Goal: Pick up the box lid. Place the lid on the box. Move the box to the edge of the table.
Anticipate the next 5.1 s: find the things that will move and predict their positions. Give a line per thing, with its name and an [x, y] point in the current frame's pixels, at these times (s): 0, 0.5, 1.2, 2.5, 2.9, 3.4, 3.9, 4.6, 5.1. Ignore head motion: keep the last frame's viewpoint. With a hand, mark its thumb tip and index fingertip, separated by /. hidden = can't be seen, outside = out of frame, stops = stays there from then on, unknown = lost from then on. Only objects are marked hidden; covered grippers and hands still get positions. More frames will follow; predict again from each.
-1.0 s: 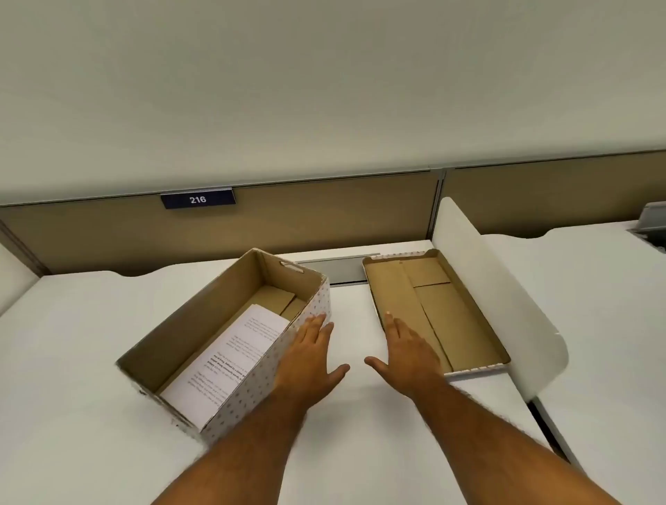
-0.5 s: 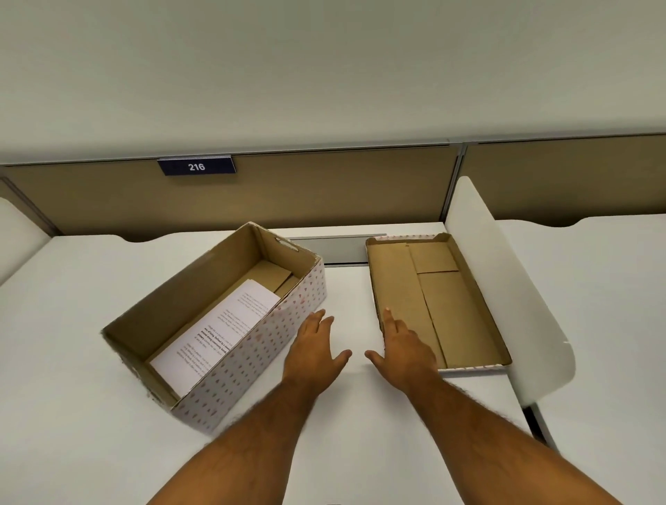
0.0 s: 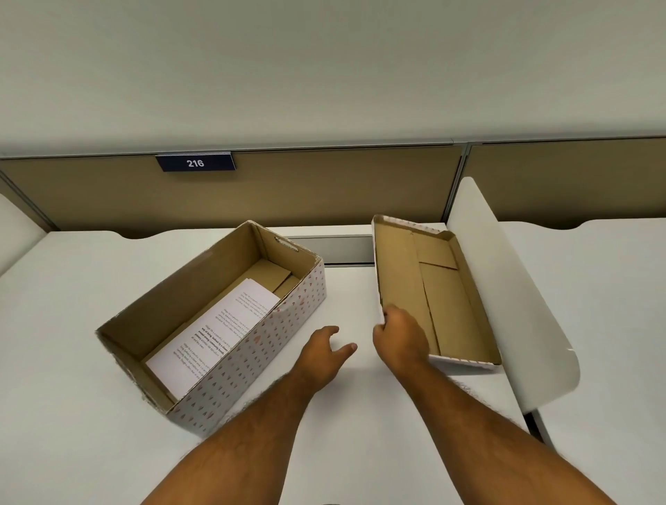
heart-patterned box lid: [433, 292] [362, 230] [205, 269] [187, 315] [188, 315] [189, 314] [171, 299] [17, 250] outside
heart-patterned cardboard box: [214, 325] [214, 325] [214, 325] [214, 325] [214, 325] [203, 367] [193, 352] [70, 299] [14, 290]
left hand: [355, 343]/[337, 325] [321, 277]/[343, 299] [149, 259]/[153, 255] [134, 328]/[140, 301] [132, 321]/[139, 302] [125, 313]/[125, 317] [82, 333]/[103, 321] outside outside
right hand: [381, 324]/[385, 314] [391, 208]/[381, 199] [206, 312]/[215, 329] [174, 384]/[205, 379] [179, 378]/[207, 374] [165, 371]/[226, 363] [202, 351]/[213, 345] [78, 281]/[77, 288] [15, 265]/[31, 268]

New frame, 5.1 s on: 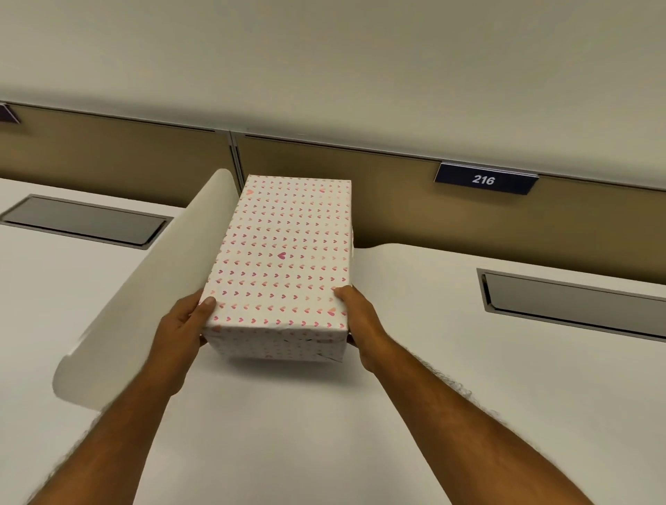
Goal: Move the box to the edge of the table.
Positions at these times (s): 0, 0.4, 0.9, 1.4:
heart-patterned box lid: [285, 253] [265, 247] [250, 239] [249, 237]
heart-patterned cardboard box: [283, 304] [263, 297] [249, 281] [247, 279]
left hand: [209, 299]/[212, 287] [203, 288]/[189, 269] [253, 289]/[255, 274] [253, 287]/[250, 271]
right hand: [334, 290]/[332, 290] [309, 283]/[313, 282] [286, 284]/[292, 275] [282, 286]/[294, 278]

